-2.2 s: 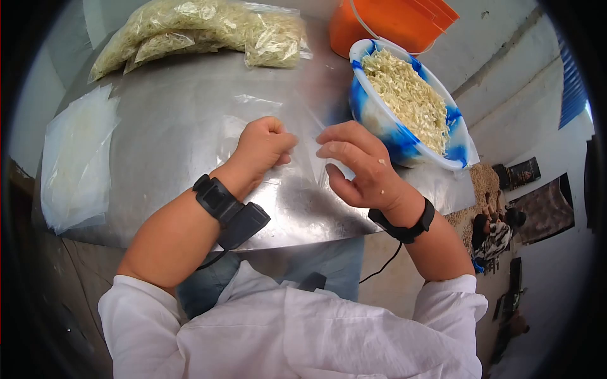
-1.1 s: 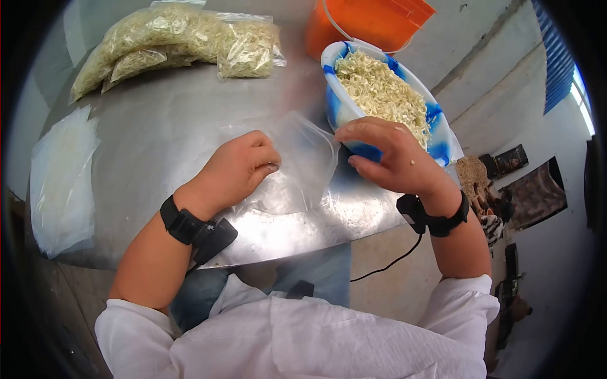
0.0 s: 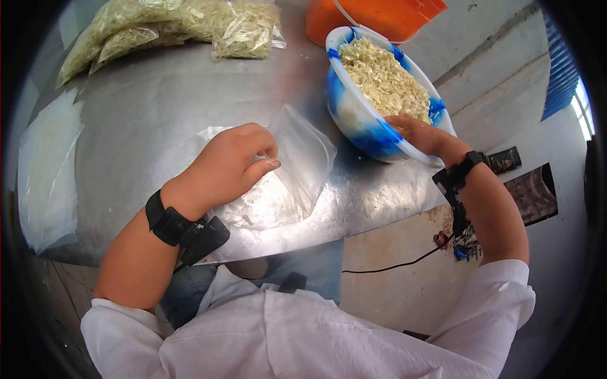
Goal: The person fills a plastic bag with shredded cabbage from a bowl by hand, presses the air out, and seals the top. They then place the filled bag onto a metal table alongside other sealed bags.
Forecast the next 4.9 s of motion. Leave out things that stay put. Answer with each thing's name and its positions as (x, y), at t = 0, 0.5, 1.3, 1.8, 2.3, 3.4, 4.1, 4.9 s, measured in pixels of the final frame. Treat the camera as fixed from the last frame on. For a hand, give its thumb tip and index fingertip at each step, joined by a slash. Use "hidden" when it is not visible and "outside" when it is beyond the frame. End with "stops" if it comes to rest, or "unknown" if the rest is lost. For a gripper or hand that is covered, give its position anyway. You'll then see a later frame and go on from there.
clear plastic zip bag: (302, 161) (300, 154) (296, 165) (298, 169) (302, 172) (291, 188) stops
handful of shredded cabbage: hidden (403, 124) (408, 124) (420, 118) (438, 87) (308, 154) (302, 162) (292, 173)
left hand: (268, 165)/(266, 157) (269, 159)/(269, 156) (263, 164)/(258, 163) (266, 168)/(263, 167) (274, 170)/(269, 164) (276, 168)/(274, 162) (274, 174)/(273, 167) (274, 165)/(278, 158)
right hand: (392, 145)/(381, 122) (406, 137)/(400, 121) (405, 144)/(396, 119) (430, 121)/(425, 103) (441, 95)/(440, 76) (317, 168)/(308, 145) (314, 174)/(296, 154) (307, 172)/(278, 154)

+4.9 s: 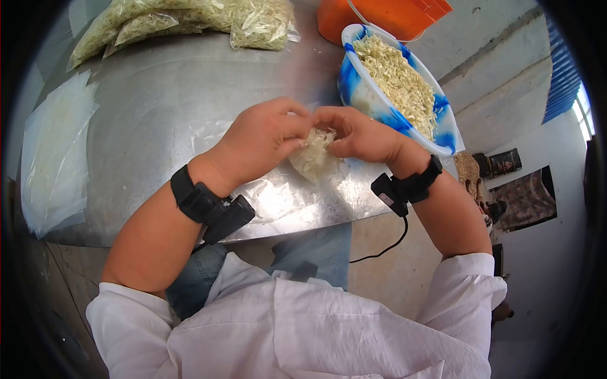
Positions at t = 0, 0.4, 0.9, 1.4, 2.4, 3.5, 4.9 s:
clear plastic zip bag: (313, 161) (312, 167) (320, 158) (324, 147) (328, 132) (322, 148) (311, 161)
handful of shredded cabbage: (314, 152) (309, 166) (318, 156) (322, 148) (325, 133) (319, 151) hidden
handful of shredded cabbage: hidden hidden hidden hidden hidden (441, 72) (320, 147)
right hand: (327, 152)/(302, 134) (322, 158)/(303, 142) (332, 136)/(316, 126) (399, 80)/(390, 72) (392, 76)/(385, 57) (442, 78)/(436, 66) (323, 156)/(301, 138)

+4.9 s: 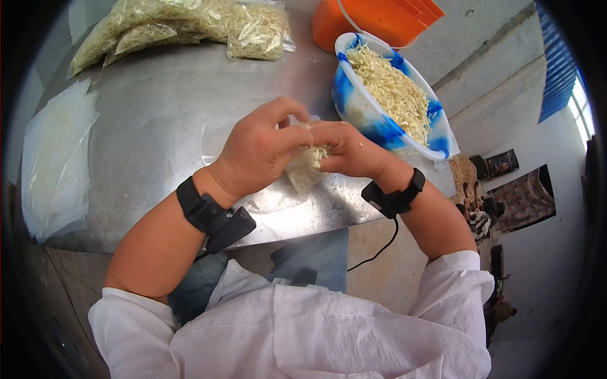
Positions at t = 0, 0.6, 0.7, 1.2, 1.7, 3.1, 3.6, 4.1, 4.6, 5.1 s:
clear plastic zip bag: (305, 169) (304, 165) (304, 164) (305, 167) (310, 163) (302, 168) (303, 168) (308, 165) (312, 159) (312, 150)
right hand: (318, 163)/(297, 147) (322, 161)/(299, 142) (321, 154)/(299, 133) (324, 141)/(313, 131) (336, 185)/(342, 184) (324, 139)/(303, 126) (326, 140)/(306, 128) (327, 146)/(317, 131) (401, 74)/(398, 63) (373, 79)/(363, 49)

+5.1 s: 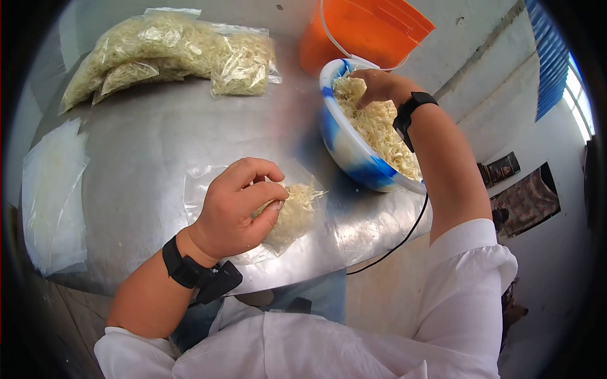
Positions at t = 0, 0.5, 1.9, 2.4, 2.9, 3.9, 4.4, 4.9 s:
clear plastic zip bag: (292, 210) (293, 210) (297, 225) (296, 224) (292, 225) (289, 224) (289, 226) (283, 227)
handful of shredded cabbage: hidden hidden (399, 117) (376, 129) (405, 120) (384, 120) (322, 172) (298, 177)
left hand: (273, 201)/(281, 197) (269, 202)/(280, 196) (279, 220)/(288, 217) (277, 218)/(292, 204) (275, 208)/(280, 197) (272, 198)/(275, 197) (272, 200)/(278, 196) (270, 196)/(274, 191)
right hand: (362, 110)/(351, 77) (352, 121)/(337, 99) (402, 128)/(394, 109) (384, 144)/(369, 124) (407, 119)/(404, 104) (382, 120)/(374, 103) (319, 180)/(306, 164) (287, 192)/(285, 174)

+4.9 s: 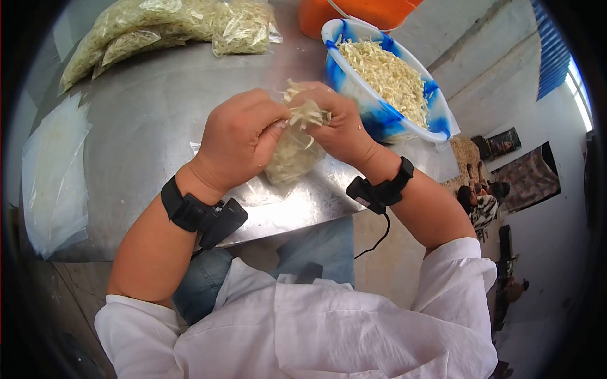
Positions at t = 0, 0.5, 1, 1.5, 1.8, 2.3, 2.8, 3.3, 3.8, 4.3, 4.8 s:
clear plastic zip bag: (292, 154) (278, 161) (279, 153) (300, 154) (299, 153) (292, 144) (254, 129) (250, 132) (244, 133) stops
handful of shredded cabbage: (305, 111) (301, 138) (287, 136) hidden hidden hidden hidden hidden hidden hidden hidden
left hand: (279, 124)/(283, 118) (277, 117)/(280, 113) (279, 120)/(283, 118) (286, 115)/(289, 113) (280, 121)/(284, 119) (254, 115)/(262, 112) (217, 88)/(223, 89) (207, 105)/(214, 101) (202, 116)/(208, 111) stops
right hand: (295, 127)/(293, 108) (292, 148)/(284, 132) (283, 148)/(270, 137) (303, 122)/(291, 124) (308, 122)/(286, 119) (299, 100)/(284, 87) (344, 80)/(324, 77) (341, 138)/(328, 131) (336, 142)/(331, 134) (337, 147)/(325, 138) (330, 142)/(324, 140)

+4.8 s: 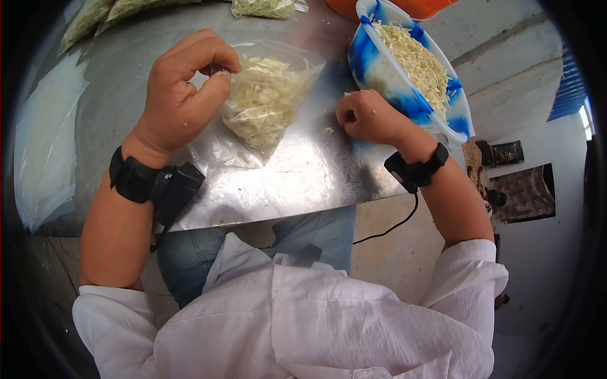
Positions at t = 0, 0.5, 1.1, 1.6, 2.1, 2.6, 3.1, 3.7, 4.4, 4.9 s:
clear plastic zip bag: (266, 99) (264, 98) (266, 99) (270, 99) (276, 102) (280, 127) (282, 121) (292, 105) (295, 92) (292, 98)
left hand: (217, 76)/(228, 71) (219, 79)/(229, 73) (219, 81)/(230, 76) (223, 84)/(238, 73) (245, 97)/(261, 92) (253, 112)/(276, 114) (251, 107)/(275, 99) (248, 101)/(257, 82) stops
right hand: (351, 123)/(346, 120) (334, 117)/(326, 109) (340, 124)/(336, 122) (354, 127)/(351, 121) (358, 122)/(355, 117) (310, 80)/(306, 74) (312, 77)/(303, 70) (435, 59)/(434, 45) (404, 62)/(403, 40) (415, 74)/(406, 56)

